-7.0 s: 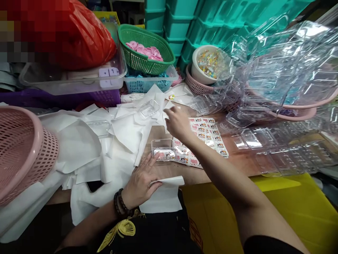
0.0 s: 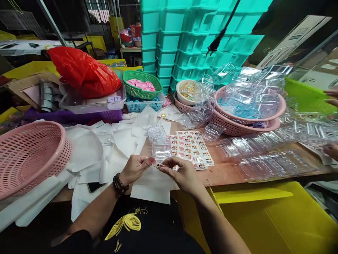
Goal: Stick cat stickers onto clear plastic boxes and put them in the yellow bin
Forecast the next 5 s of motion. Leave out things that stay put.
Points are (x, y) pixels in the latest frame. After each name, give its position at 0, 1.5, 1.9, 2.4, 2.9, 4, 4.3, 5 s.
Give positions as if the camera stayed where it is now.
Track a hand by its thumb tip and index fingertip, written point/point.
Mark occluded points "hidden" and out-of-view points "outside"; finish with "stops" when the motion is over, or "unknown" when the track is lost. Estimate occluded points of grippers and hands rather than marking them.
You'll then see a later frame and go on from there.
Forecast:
cat sticker sheet: (181, 149) (181, 149) (181, 149) (181, 149) (181, 149) (181, 149) (183, 149) (159, 176)
cat sticker: (156, 164) (161, 143) (160, 140) stops
left hand: (156, 162)/(155, 165) (153, 148)/(153, 140) (155, 146)/(154, 137) (155, 147)/(156, 137) (155, 147)/(157, 140) (155, 148)/(155, 141) (165, 163)/(166, 152) (157, 159)/(150, 139)
right hand: (160, 166)/(161, 167) (162, 142)/(170, 144) (161, 138)/(167, 139) (161, 138)/(167, 138) (170, 141)/(174, 142) (184, 151)/(193, 151) (189, 151)/(191, 152) (168, 164)/(170, 165)

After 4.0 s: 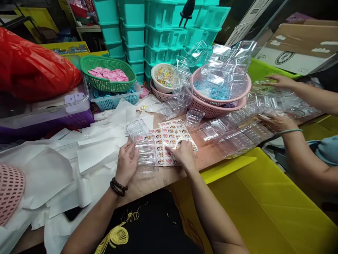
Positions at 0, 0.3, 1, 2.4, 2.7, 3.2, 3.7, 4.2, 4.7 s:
cat sticker sheet: (164, 146) (167, 144) (145, 199) (123, 211) (124, 200) (121, 195) (121, 189) (122, 192) (121, 197)
cat sticker: hidden hidden hidden hidden (136, 199) (141, 147) stops
left hand: (137, 149)/(136, 140) (151, 164)/(150, 151) (140, 166)/(128, 144) (140, 174)/(139, 178) (135, 166)/(134, 174) (137, 165)/(136, 170) (138, 166)/(137, 171) stops
right hand: (169, 144)/(177, 141) (174, 142)/(176, 143) (153, 170)/(156, 167) (147, 180)/(139, 179) (144, 204)/(135, 209) (145, 143)/(152, 145) (144, 144)/(150, 145) (144, 144)/(149, 146) (152, 146)/(157, 142)

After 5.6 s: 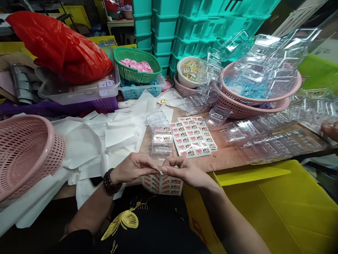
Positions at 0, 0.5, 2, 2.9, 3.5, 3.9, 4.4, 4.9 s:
cat sticker sheet: (162, 183) (156, 182) (148, 191) (132, 185) (135, 192) stops
row of clear plastic boxes: (162, 143) (162, 143) (164, 145) (159, 149) (158, 147) (156, 146) (157, 149) (157, 149)
cat sticker: hidden hidden hidden (187, 152) (156, 146) stops
left hand: (157, 172)/(158, 171) (156, 172)/(157, 171) (150, 164)/(150, 165) (131, 157)/(129, 163) (153, 159)/(148, 140) (152, 160)/(148, 140) (151, 159)/(154, 146) (149, 158)/(149, 144)
right hand: (160, 169)/(164, 175) (164, 172)/(159, 169) (166, 155)/(185, 143) (179, 154)/(179, 149) (159, 141)/(165, 143) (157, 140)/(164, 143) (162, 144)/(167, 141) (169, 158)/(166, 152)

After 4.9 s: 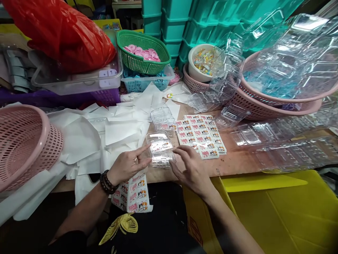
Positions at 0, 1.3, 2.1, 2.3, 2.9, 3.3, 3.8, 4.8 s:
cat sticker sheet: (133, 193) (158, 175) (154, 200) (153, 206) (163, 183) (166, 184) (165, 182) (166, 181)
cat sticker: hidden hidden hidden hidden (170, 153) (167, 155) (161, 156) (160, 158)
left hand: (151, 159)/(151, 143) (142, 165)/(139, 154) (158, 186)/(149, 188) (154, 193)/(146, 188) (155, 181)/(153, 180) (157, 185)/(157, 185) stops
right hand: (172, 160)/(170, 153) (173, 179)/(175, 170) (175, 182)/(168, 182) (177, 188)/(169, 194) (176, 155)/(176, 150) (174, 153)/(177, 154) (165, 150)/(169, 153) (164, 152)/(167, 155)

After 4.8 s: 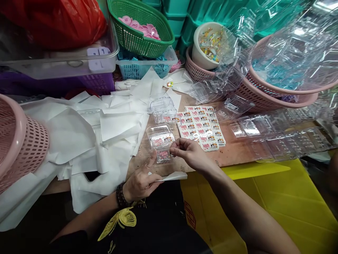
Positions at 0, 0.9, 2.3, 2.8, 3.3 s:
cat sticker sheet: (170, 177) (171, 180) (169, 175) (185, 168) (208, 174)
row of clear plastic boxes: (161, 144) (164, 145) (237, 206) hidden hidden
left hand: (159, 179)/(162, 180) (160, 181)/(161, 182) (173, 176)/(161, 158) (189, 166)/(173, 161) (204, 174)/(194, 172)
right hand: (169, 148)/(172, 150) (174, 161)/(173, 128) (251, 196)/(247, 195) unknown

